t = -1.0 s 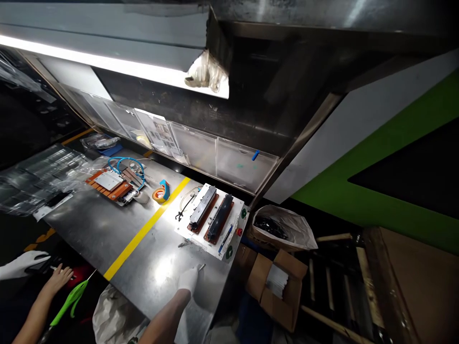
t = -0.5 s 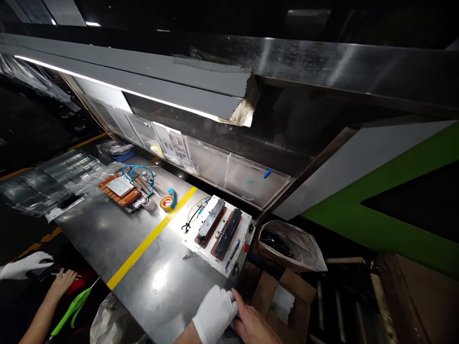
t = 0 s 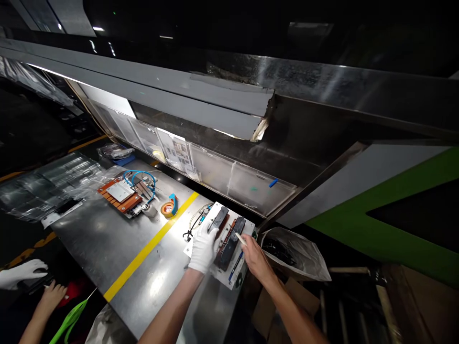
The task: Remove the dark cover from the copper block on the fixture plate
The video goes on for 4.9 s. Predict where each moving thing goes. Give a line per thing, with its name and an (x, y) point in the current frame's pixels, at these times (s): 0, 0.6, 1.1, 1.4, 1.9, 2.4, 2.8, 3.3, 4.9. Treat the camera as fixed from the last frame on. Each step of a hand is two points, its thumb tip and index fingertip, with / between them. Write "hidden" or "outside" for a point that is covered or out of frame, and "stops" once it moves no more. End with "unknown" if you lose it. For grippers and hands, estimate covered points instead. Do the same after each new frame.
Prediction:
thin white stick tool: (242, 240) hidden hidden hidden hidden hidden hidden hidden (267, 300)
left hand: (218, 238)/(217, 230) (216, 230)/(220, 220) (215, 232)/(219, 221) (216, 231)/(220, 219) (218, 230)/(222, 217) (213, 240)/(208, 229) (209, 247)/(208, 236) (209, 245)/(210, 235) unknown
right hand: (245, 245)/(239, 236) (231, 232)/(224, 223) (231, 231)/(224, 223) (232, 230)/(224, 221) (231, 233)/(223, 221) (239, 240)/(229, 226) (221, 249)/(213, 242) (220, 248)/(214, 243) (266, 299)/(262, 298)

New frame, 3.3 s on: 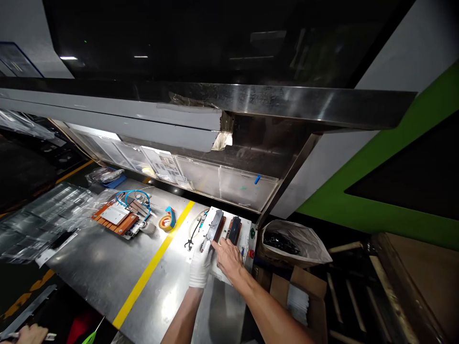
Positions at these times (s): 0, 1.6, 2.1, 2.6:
dark plastic cover: (231, 239) hidden hidden (212, 319)
thin white stick tool: hidden (273, 292) (267, 274) (266, 261)
right hand: (219, 251)/(213, 247) (272, 291)/(268, 291) (266, 275)/(262, 268) (265, 262)/(263, 254)

